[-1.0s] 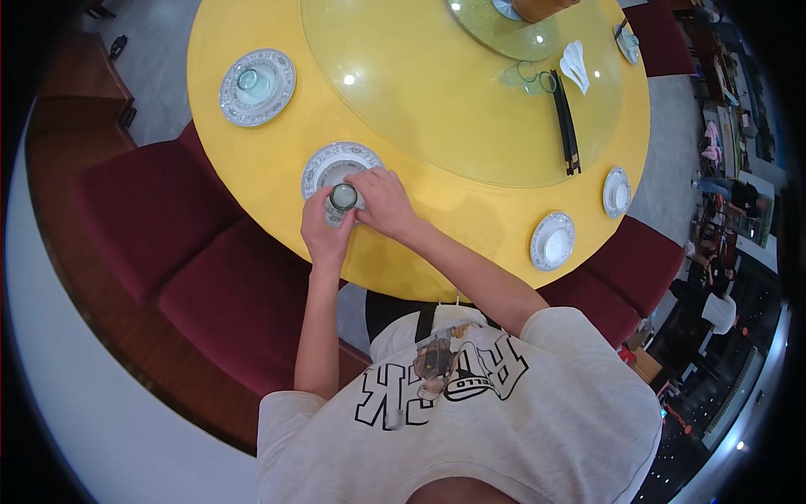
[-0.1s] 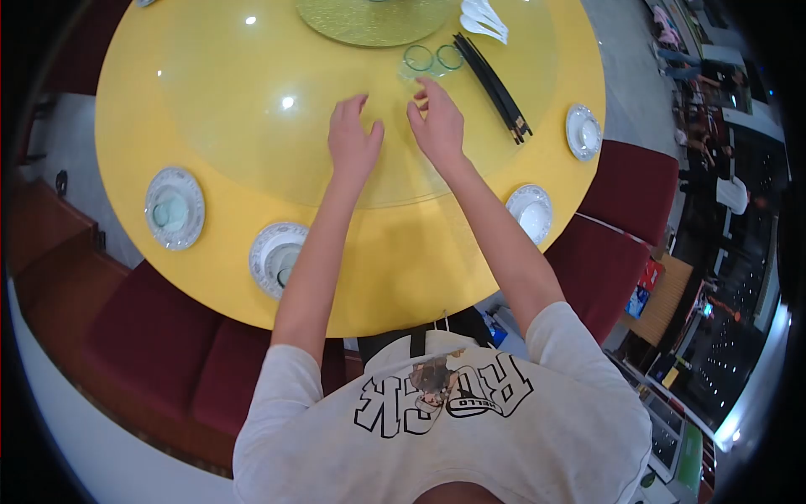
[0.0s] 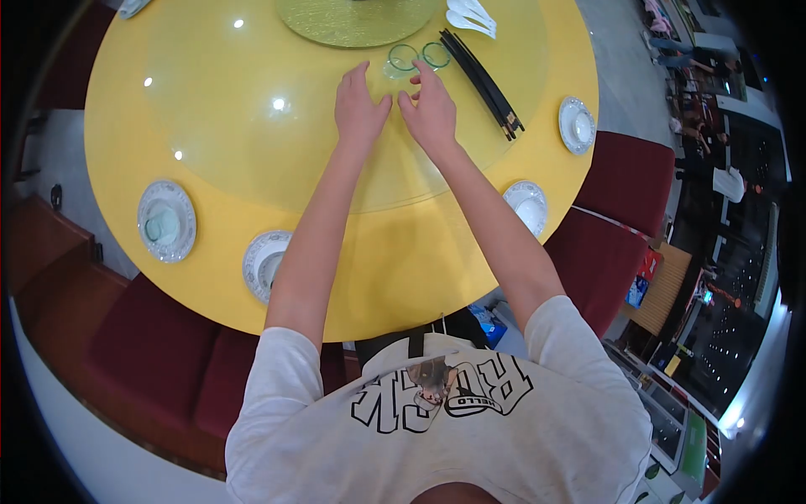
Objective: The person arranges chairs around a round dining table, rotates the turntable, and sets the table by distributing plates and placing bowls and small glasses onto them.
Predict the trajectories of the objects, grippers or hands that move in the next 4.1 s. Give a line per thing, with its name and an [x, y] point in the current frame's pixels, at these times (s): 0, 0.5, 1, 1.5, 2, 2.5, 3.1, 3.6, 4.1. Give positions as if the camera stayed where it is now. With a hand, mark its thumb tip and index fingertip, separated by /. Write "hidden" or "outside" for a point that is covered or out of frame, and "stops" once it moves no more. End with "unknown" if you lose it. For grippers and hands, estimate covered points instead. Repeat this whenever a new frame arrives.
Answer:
small clear drinking glass: [401, 60] [413, 131] [519, 246] [532, 227] [529, 221] hidden hidden [531, 219] [531, 219]
small clear drinking glass: [433, 58] [433, 58] [433, 58] [433, 58] [433, 58] [433, 58] [427, 60] [459, 130] [563, 184]
left hand: [388, 94]/[366, 65] [412, 146]/[402, 113] [518, 262]/[513, 235] [537, 235]/[544, 215] [532, 232]/[539, 212] [493, 190]/[491, 167] [424, 75]/[401, 52] [450, 142]/[440, 117] [550, 200]/[547, 173]
right hand: [403, 96]/[414, 69] [424, 151]/[436, 105] [529, 259]/[523, 234] [536, 236]/[544, 216] [535, 230]/[542, 216] [537, 216]/[546, 196] [435, 78]/[454, 48] [466, 143]/[474, 118] [569, 198]/[570, 177]

